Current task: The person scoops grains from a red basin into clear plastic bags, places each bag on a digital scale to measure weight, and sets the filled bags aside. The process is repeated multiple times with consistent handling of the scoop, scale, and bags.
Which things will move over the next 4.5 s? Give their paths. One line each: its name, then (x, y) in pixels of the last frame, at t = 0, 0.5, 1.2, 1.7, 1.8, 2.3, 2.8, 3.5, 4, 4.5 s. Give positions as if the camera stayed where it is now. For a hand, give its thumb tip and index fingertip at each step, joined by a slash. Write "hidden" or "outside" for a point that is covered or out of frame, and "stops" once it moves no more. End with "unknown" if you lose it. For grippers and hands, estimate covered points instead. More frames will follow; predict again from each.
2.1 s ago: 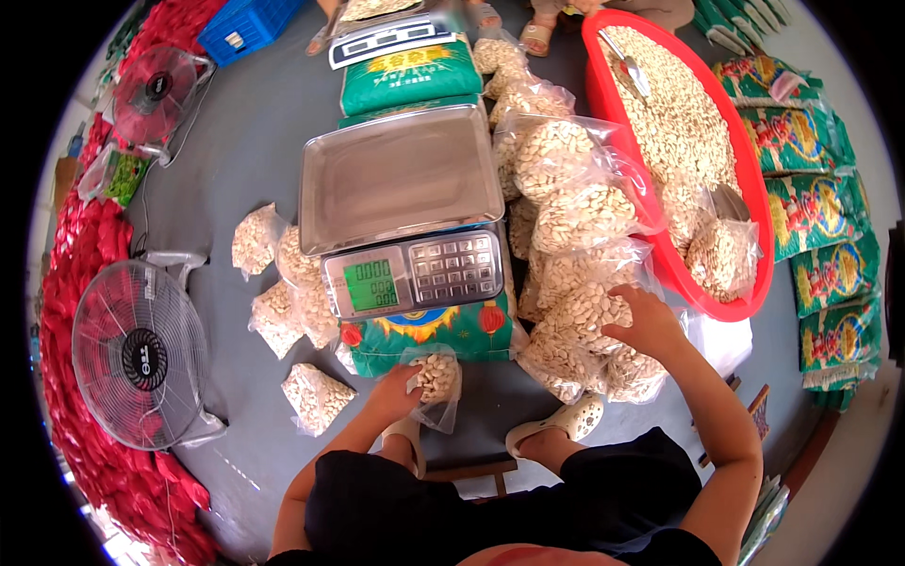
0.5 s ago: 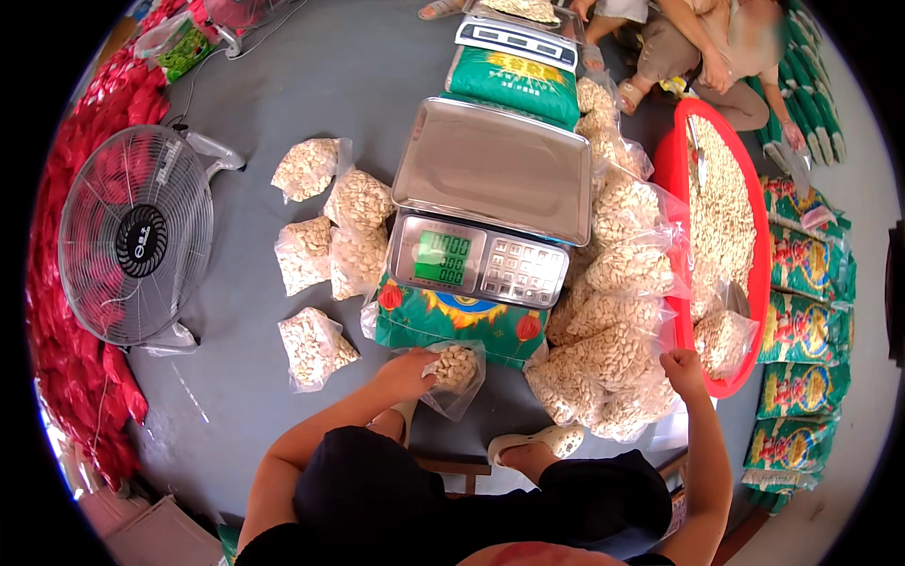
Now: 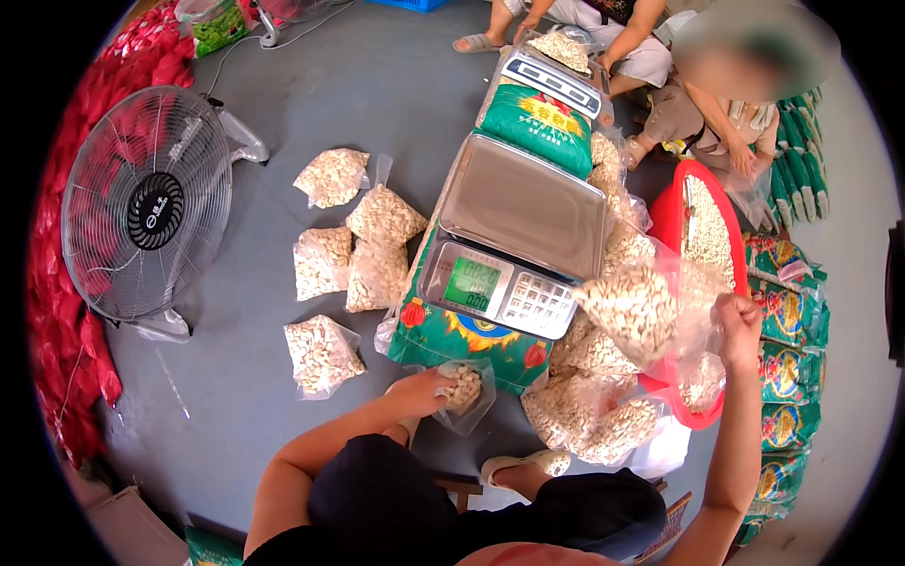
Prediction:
clear plastic bag of seeds: (633, 308) (542, 220) (543, 220) (543, 220) (543, 220) (543, 220) (543, 221) (532, 217) (531, 216) (525, 215)
left hand: (443, 401)/(454, 384) (441, 394)/(455, 380) (438, 383)/(450, 376) (440, 383)/(451, 372) (441, 383)/(453, 370) (443, 377)/(452, 361) (446, 385)/(435, 344) (442, 387)/(433, 347) (440, 392)/(432, 354) (440, 395)/(434, 359)
right hand: (717, 299)/(720, 323) (577, 206)/(586, 215) (551, 352)/(534, 305) (551, 329)/(543, 304) (540, 355)/(531, 334) (570, 333)/(569, 316) (590, 215)/(618, 205) (559, 217)/(560, 216) (558, 227)/(564, 200) (523, 207)/(542, 174)

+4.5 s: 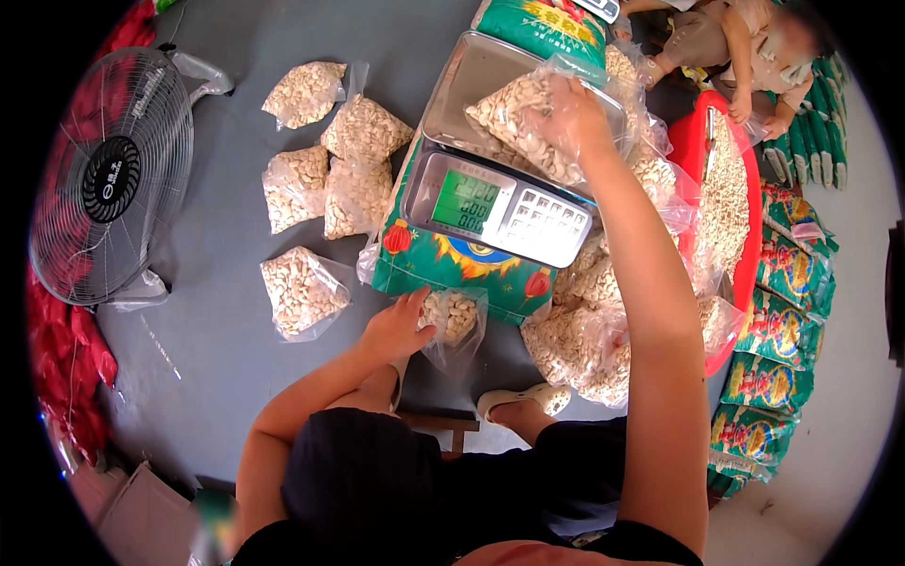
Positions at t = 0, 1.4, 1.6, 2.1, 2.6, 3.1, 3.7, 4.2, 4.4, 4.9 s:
small clear bag of seeds: (452, 320) (446, 316) (458, 312) (465, 324) (462, 321) (461, 321) (460, 322) (464, 313) (461, 320) (472, 322)
left hand: (430, 330)/(424, 288) (418, 311)/(418, 310) (428, 309)/(436, 304) (436, 320)/(438, 321) (442, 329)/(433, 333) (441, 335)/(439, 336) (438, 331)/(441, 330) (434, 322)/(443, 321) (435, 318)/(445, 319) (436, 322)/(454, 324)
right hand: (528, 113)/(551, 77) (445, 304)/(446, 297) (457, 323)/(468, 301) (583, 242)/(575, 226) (557, 149)/(545, 92) (568, 105)/(563, 84) (561, 269)/(558, 263) (438, 340)/(442, 320) (470, 350)/(480, 329) (620, 138)/(613, 130)

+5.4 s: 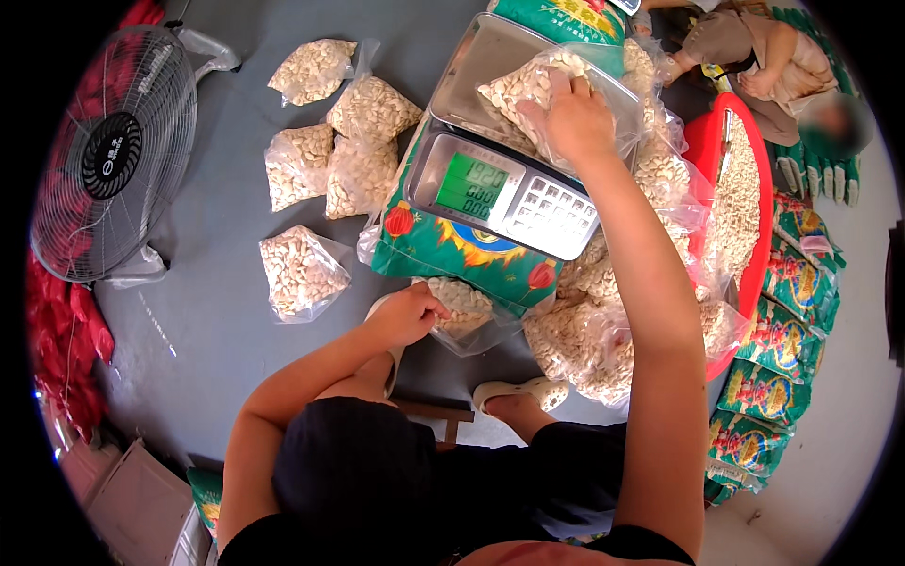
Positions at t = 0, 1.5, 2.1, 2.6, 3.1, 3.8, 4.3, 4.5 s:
right hand: (529, 102)/(557, 70) (453, 325)/(455, 317) (639, 130)/(644, 114) (455, 328)/(460, 324) (476, 328)/(471, 325) (556, 261)/(549, 256) (455, 326)/(453, 317) (462, 326)/(459, 320)

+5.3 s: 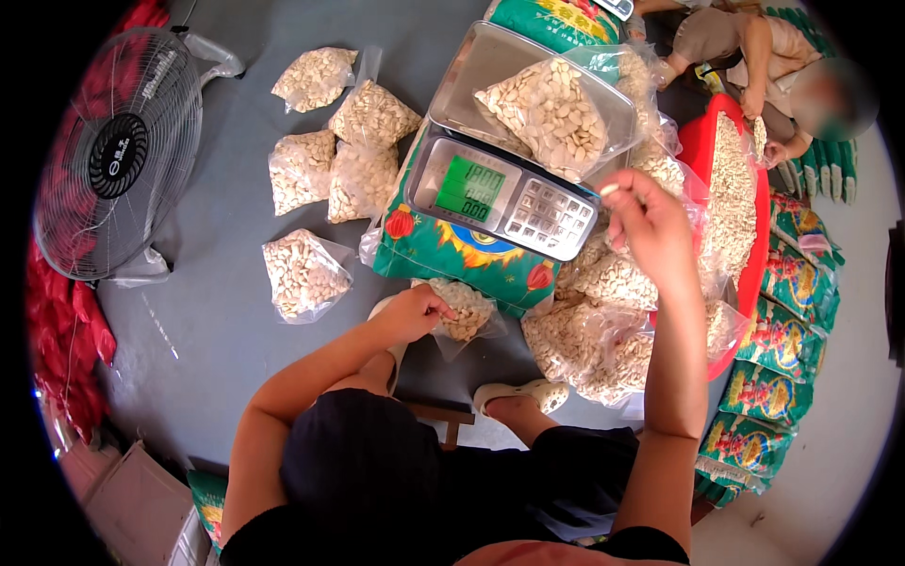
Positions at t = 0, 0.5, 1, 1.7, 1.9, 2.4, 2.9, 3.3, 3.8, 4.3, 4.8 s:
clear plastic bag of seeds: (549, 115) (549, 115) (549, 115) (545, 114) (548, 113) (391, 202) (246, 235) (307, 245) (241, 266) (277, 282) (304, 311)
clear plastic bag of seeds: (304, 275) (304, 275) (304, 275) (304, 275) (304, 275) (304, 275) (304, 275) (304, 275) (300, 276) (341, 249) (350, 249)
left hand: (433, 318)/(451, 317) (433, 317)/(450, 317) (438, 313)/(450, 311) (434, 207)/(443, 200) (427, 236)/(435, 228) (420, 255)/(377, 149) (247, 230)/(253, 214) (265, 231)/(270, 229) (203, 259)/(208, 257) (246, 280)/(253, 272) (283, 309)/(293, 298)
right hand: (609, 193)/(597, 191) (648, 179)/(634, 163) (459, 336)/(455, 328) (598, 106)/(601, 125) (574, 89)/(591, 108) (408, 190)/(435, 207) (440, 321)/(438, 314) (462, 333)/(460, 330) (323, 271)/(333, 284) (371, 251)/(385, 261) (409, 295)/(413, 296)

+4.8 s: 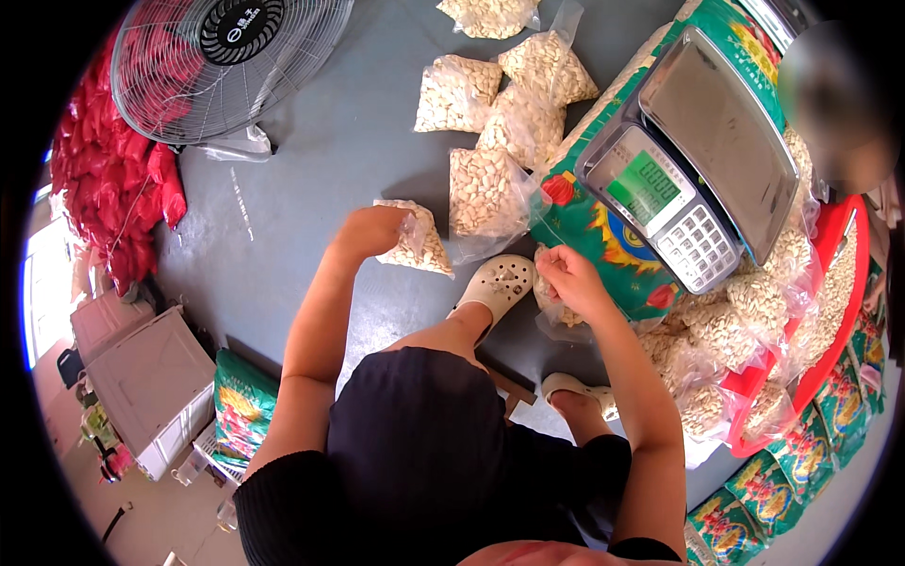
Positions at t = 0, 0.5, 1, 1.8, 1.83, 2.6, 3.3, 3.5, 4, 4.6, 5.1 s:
clear plastic bag of seeds: (414, 238) (433, 231) stops
clear plastic bag of seeds: (457, 95) (457, 95) (457, 95) (467, 92) (467, 94) (450, 129) stops
clear plastic bag of seeds: (489, 13) (489, 13) (489, 13) (489, 13) (489, 13) (489, 13) (504, 39) (494, 13) outside stops
clear plastic bag of seeds: (760, 303) (760, 303) (760, 303) (760, 303) (760, 303) (760, 303) (760, 303) (760, 303) (760, 303) (760, 303) (784, 317)
left hand: (394, 229)/(409, 221) (436, 246)/(446, 225) (569, 65)/(546, 49) (467, 122)/(456, 66) (464, 121)/(451, 66) (464, 71)/(434, 64) (490, 1)/(497, 9) outside (472, 67)/(478, 72) (554, 268)/(557, 266) (569, 283)/(574, 282)
right hand: (538, 263)/(540, 265) (541, 278)/(545, 276) (558, 324)/(561, 318) (534, 306)/(539, 301) (533, 308)/(537, 302) (537, 323)/(541, 317) (543, 307)/(546, 305) (541, 296)/(545, 292) (584, 349)/(590, 342) (760, 340)/(782, 323) (815, 343)/(815, 332)

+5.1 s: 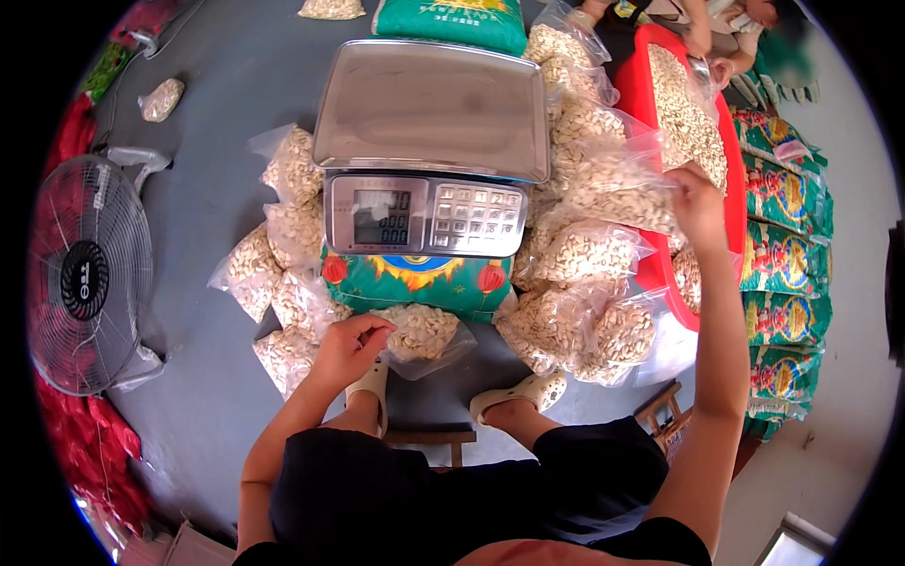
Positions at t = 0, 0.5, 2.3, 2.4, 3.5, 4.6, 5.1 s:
clear plastic bag of seeds: (622, 195) (480, 80) (449, 94) (448, 93) (460, 98) stops
left hand: (386, 334)/(391, 330) (386, 334)/(391, 329) (374, 342)/(377, 338) (374, 342)/(376, 338) (400, 349)/(382, 318) stops
right hand: (680, 186)/(670, 177) (558, 70)/(552, 62) (466, 110)/(463, 64) (457, 115)/(453, 66) (481, 34)/(481, 35) (410, 357)/(414, 365) (438, 328)/(444, 324)

